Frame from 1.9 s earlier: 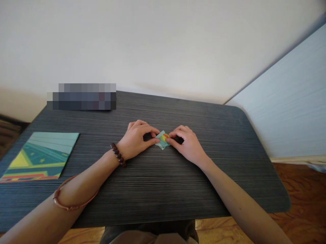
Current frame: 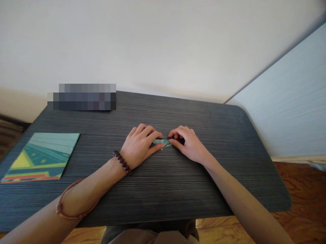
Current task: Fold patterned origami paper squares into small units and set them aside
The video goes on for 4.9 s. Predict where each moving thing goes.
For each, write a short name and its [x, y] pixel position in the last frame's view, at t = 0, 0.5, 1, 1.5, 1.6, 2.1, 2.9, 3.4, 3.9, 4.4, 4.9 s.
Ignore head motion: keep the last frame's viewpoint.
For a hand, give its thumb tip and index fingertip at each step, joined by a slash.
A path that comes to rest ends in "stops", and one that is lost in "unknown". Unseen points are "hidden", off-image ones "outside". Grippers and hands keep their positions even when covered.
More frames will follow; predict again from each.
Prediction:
folded green patterned origami paper: [162, 143] [162, 141] [162, 139] [161, 139] [161, 140] [161, 142] [162, 142] [161, 139] [162, 140] [162, 134] [164, 139]
left hand: [163, 145]/[160, 140] [162, 142]/[161, 137] [159, 136]/[162, 137] [163, 142]/[162, 140] [163, 143]/[161, 142] [160, 131]/[160, 146] [162, 137]/[162, 143] [165, 145]/[164, 140] [161, 132]/[165, 143] [164, 133]/[166, 130] [164, 136]/[167, 131]
right hand: [170, 141]/[170, 138] [169, 143]/[171, 142] [171, 139]/[170, 143] [168, 144]/[168, 146] [168, 144]/[168, 148] [170, 144]/[173, 152] [168, 146]/[172, 151] [168, 146]/[172, 151] [169, 143]/[172, 149] [163, 149]/[168, 148] [167, 144]/[169, 150]

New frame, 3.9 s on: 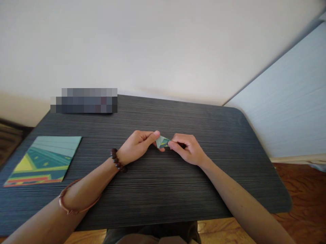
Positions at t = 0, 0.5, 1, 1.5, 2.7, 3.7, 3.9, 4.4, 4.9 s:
left hand: [161, 134]/[165, 145] [165, 136]/[166, 133] [164, 139]/[167, 133] [161, 139]/[161, 132] [158, 140]/[152, 145] [160, 142]/[152, 146] stops
right hand: [170, 146]/[172, 151] [163, 151]/[169, 150] [167, 146]/[169, 152] [168, 142]/[170, 146] [169, 140]/[173, 148] [168, 142]/[173, 149] stops

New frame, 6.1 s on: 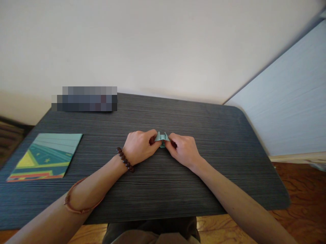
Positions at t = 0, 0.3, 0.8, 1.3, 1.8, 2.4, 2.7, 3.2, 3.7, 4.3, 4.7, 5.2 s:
left hand: [160, 140]/[154, 143] [160, 140]/[159, 142] [162, 137]/[165, 140] [159, 138]/[163, 136] [163, 141]/[163, 136] [163, 137]/[161, 137] [162, 136]/[162, 135] [163, 143]/[162, 136] [165, 143]/[163, 140] [164, 141]/[160, 136] [164, 145]/[159, 139] [162, 137]/[162, 137]
right hand: [168, 141]/[172, 146] [168, 140]/[172, 146] [168, 138]/[170, 132] [170, 141]/[165, 136] [171, 143]/[164, 136] [168, 140]/[168, 132] [164, 144]/[166, 137] [165, 141]/[167, 139] [167, 139]/[168, 143] [168, 139]/[167, 141] [167, 139]/[167, 142] [168, 138]/[165, 136]

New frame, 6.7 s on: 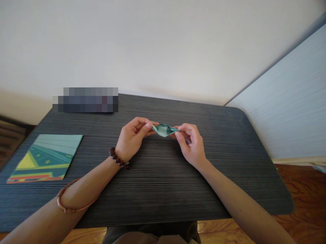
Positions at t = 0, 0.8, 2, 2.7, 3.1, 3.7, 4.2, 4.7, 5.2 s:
folded green patterned origami paper: [165, 130] [165, 133] [163, 138] [164, 141] stops
left hand: [153, 125]/[152, 126] [159, 140]/[161, 133] [160, 140]/[154, 132] [158, 142]/[161, 139] [156, 141]/[161, 140] [151, 137]/[155, 138] [164, 140]/[160, 140] [160, 139]/[157, 140] [159, 141]/[157, 141]
right hand: [178, 135]/[179, 130] [174, 139]/[175, 139] [170, 139]/[172, 137] [172, 138]/[167, 136] [171, 138]/[167, 138] [173, 139]/[172, 139] [173, 138]/[171, 138] [172, 136]/[172, 132] [166, 138]/[171, 132]

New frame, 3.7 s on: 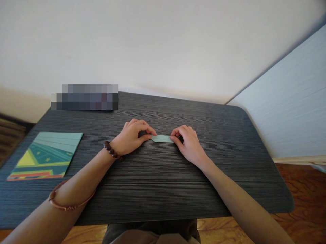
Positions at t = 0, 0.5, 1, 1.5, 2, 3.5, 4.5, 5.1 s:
left hand: [151, 136]/[155, 136] [165, 139]/[160, 138] [160, 138]/[158, 139] [160, 140]/[157, 139] [159, 140]/[157, 138] [157, 133]/[158, 130] [156, 136]/[158, 136] [157, 138]/[163, 137]
right hand: [173, 137]/[172, 138] [173, 137]/[171, 137] [172, 135]/[172, 131] [166, 136]/[172, 131] [176, 136]/[176, 132] [173, 137]/[172, 137] [172, 139]/[168, 140] [169, 142]/[165, 143]

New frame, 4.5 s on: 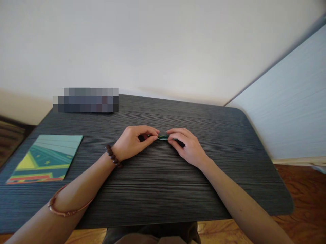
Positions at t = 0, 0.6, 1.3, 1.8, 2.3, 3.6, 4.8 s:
folded green patterned origami paper: [163, 137] [162, 138] [164, 142] [164, 146] [163, 146] stops
left hand: [156, 138]/[158, 138] [157, 140]/[163, 139] [161, 142]/[164, 142] [160, 145]/[161, 145] [160, 150]/[164, 146] [159, 150]/[164, 145] [155, 146]/[157, 141]

